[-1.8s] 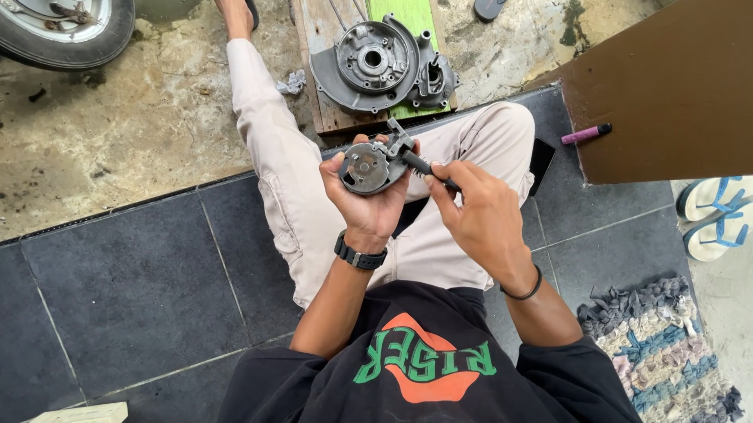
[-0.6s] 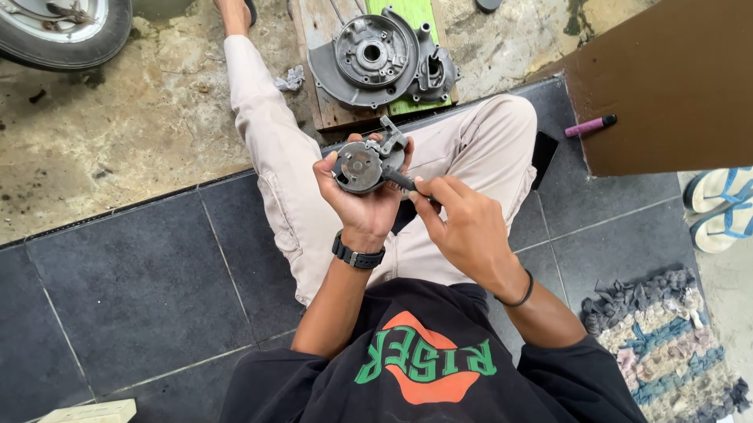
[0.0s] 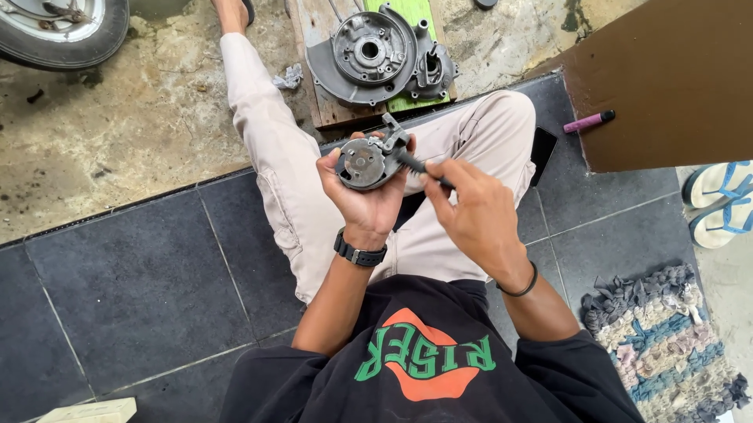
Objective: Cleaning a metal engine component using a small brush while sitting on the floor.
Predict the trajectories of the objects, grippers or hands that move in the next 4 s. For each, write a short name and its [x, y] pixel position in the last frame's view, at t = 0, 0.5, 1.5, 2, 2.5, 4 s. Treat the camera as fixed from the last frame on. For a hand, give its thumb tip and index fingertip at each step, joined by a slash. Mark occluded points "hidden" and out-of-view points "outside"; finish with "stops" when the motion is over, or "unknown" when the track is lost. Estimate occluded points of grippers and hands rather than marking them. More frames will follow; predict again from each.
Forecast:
gray metal engine cover: [371, 159] [372, 156] [376, 152] [387, 156] [397, 160] [448, 117]
small black brush: [427, 172] [426, 172] [436, 162] [436, 155] [434, 172] [450, 163]
left hand: [332, 145]/[356, 135] [332, 143]/[355, 135] [341, 142]/[369, 128] [351, 155]/[370, 137] [363, 154]/[389, 151] [419, 139]/[418, 79]
right hand: [421, 176]/[428, 176] [423, 175]/[429, 177] [425, 160]/[429, 162] [423, 153]/[424, 149] [392, 190]/[413, 126] [458, 128]/[442, 146]

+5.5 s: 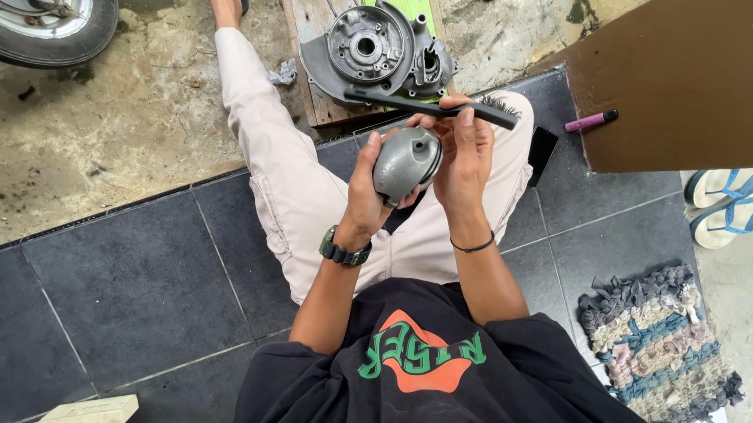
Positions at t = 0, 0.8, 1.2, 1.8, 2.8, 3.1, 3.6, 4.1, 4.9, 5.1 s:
gray metal engine cover: [407, 165] [439, 162] [431, 163] [439, 144] [465, 115] [464, 121] [468, 115] [467, 118] [474, 123] [483, 119]
small black brush: [433, 109] [442, 117] [437, 109] [409, 98] [439, 151] [437, 164] [439, 164] [435, 167] [434, 166] [432, 158]
left hand: [369, 133]/[408, 130] [403, 160]/[390, 149] [436, 196]/[421, 105] [456, 168]/[412, 108] [424, 164]/[417, 165] [425, 174]/[415, 180] [431, 175]/[420, 180] [425, 179]/[420, 183] [424, 176]/[420, 189] [419, 171]/[415, 186]
right hand: [471, 114]/[442, 106] [493, 103]/[457, 107] [465, 101]/[428, 103] [494, 104]/[450, 104] [522, 76]/[482, 76] [503, 81]/[482, 87] [507, 75]/[485, 86] [505, 75]/[480, 89] [508, 78]/[490, 94] [521, 75]/[503, 88]

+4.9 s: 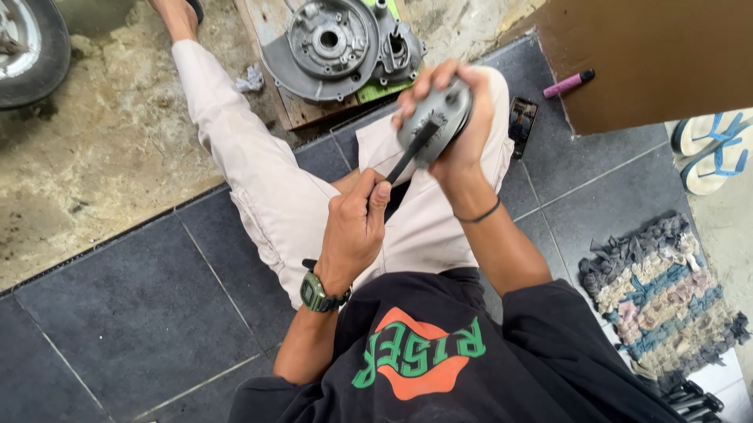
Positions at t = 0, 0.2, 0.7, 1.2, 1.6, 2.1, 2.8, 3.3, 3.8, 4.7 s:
gray metal engine cover: [434, 120] [443, 114] [454, 110] [417, 127] [402, 134] [403, 130] [407, 119] [425, 99] [428, 101] [417, 117]
small black brush: [398, 170] [394, 163] [390, 167] [385, 157] [379, 145] [379, 154] [393, 172] stops
left hand: [388, 182]/[387, 195] [382, 178]/[381, 193] [376, 177]/[373, 197] [376, 172]/[378, 192] [372, 165]/[383, 179] [374, 169]/[376, 188] [391, 188]/[392, 198] [387, 188]/[392, 204] stops
right hand: [463, 69]/[446, 88] [476, 63]/[459, 80] [479, 59]/[459, 66] [444, 68]/[409, 89] [438, 88]/[374, 98] [432, 96]/[395, 84] [428, 87]/[403, 80] [450, 62]/[424, 55] [451, 65]/[422, 56] [437, 77]/[409, 68]

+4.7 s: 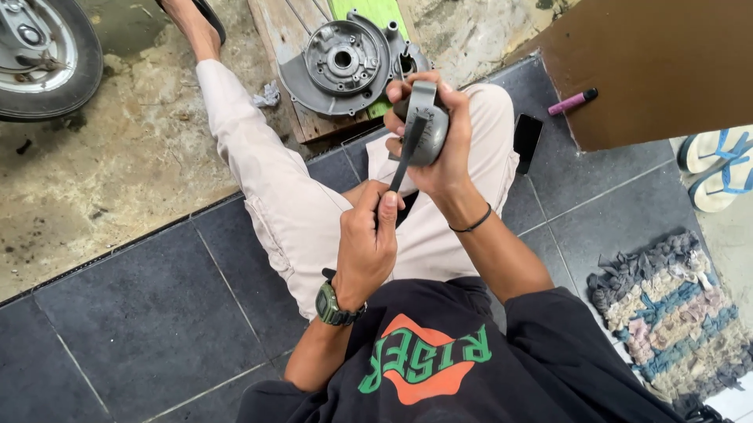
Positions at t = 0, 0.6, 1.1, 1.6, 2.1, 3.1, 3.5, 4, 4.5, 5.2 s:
gray metal engine cover: [424, 125] [430, 113] [435, 115] [432, 103] [426, 127] [441, 116] [439, 121] [425, 136] [442, 129] [431, 133]
small black brush: [398, 177] [400, 180] [404, 181] [403, 179] [406, 190] [408, 192] [409, 191] [407, 190] [415, 199] [410, 195]
left hand: [395, 195]/[399, 208] [396, 197]/[401, 211] [401, 198]/[403, 212] [398, 196]/[402, 210] [394, 199]/[409, 219] [402, 207]/[408, 224] [403, 208]/[407, 223] [397, 199]/[410, 220] [402, 209]/[415, 230] [404, 210]/[410, 225]
right hand: [443, 88]/[416, 79] [449, 76]/[420, 69] [453, 77]/[425, 68] [454, 66]/[428, 53] [449, 84]/[421, 84] [469, 80]/[444, 68] [466, 81]/[443, 77] [453, 94]/[423, 88] [475, 86]/[445, 81] [453, 95]/[429, 84]

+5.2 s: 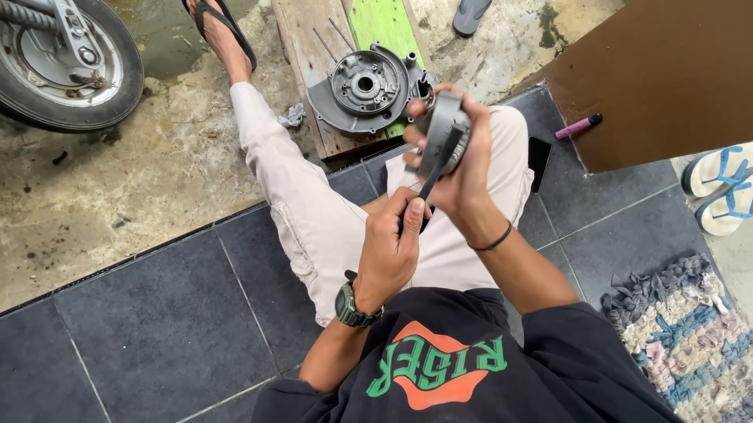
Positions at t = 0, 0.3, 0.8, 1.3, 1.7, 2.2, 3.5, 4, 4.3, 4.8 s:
gray metal engine cover: [445, 134] [449, 130] [445, 128] [445, 128] [427, 139] [414, 151] [394, 134] [391, 125] stops
small black brush: [427, 188] [428, 189] [427, 187] [428, 185] [417, 173] [417, 153] [449, 126] [446, 140] [442, 149] [428, 163]
left hand: [422, 202]/[427, 218] [423, 203]/[429, 219] [417, 196]/[430, 216] [417, 196]/[431, 217] [408, 184]/[426, 204] [408, 169]/[423, 190] [356, 154]/[377, 137] [363, 133]/[374, 146] [360, 134]/[371, 150] [358, 131]/[371, 142]
right hand: [466, 99]/[443, 89] [472, 94]/[449, 86] [473, 86]/[445, 83] [476, 87]/[446, 83] [469, 102]/[434, 93] [417, 149]/[409, 128] [484, 101]/[465, 120] [444, 133]/[439, 121] [425, 146]/[430, 142] [413, 164]/[416, 164]

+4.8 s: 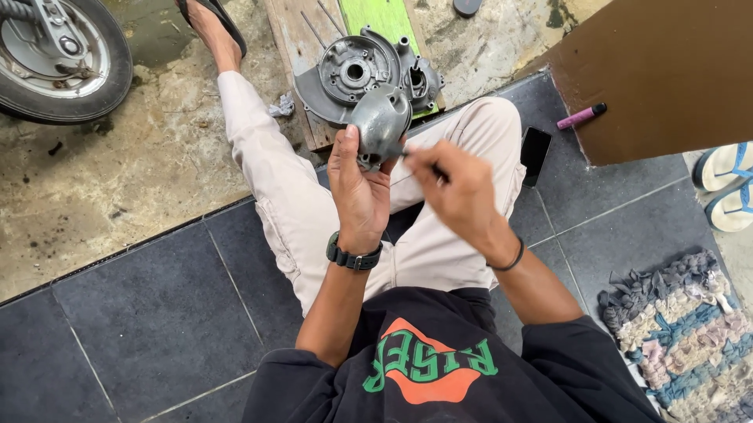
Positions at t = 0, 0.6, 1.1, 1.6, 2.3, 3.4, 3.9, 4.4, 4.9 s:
small black brush: [421, 161] [435, 149] [429, 155] [416, 166] [417, 169] [425, 152] [429, 145] [425, 144] [422, 148]
left hand: [349, 127]/[362, 138] [346, 129]/[360, 143] [346, 131]/[358, 149] [345, 133]/[353, 165] [341, 138]/[359, 165] [350, 151]/[357, 162] [375, 167]/[361, 166] [372, 171]/[366, 164] [368, 171]/[364, 165]
right hand: [405, 161]/[409, 162] [417, 144]/[423, 144] [411, 155]/[412, 155] [403, 161]/[408, 163] [404, 167]/[406, 167] [413, 152]/[417, 149] [416, 144]/[420, 141] [413, 146]/[419, 144] [410, 151]/[414, 150]

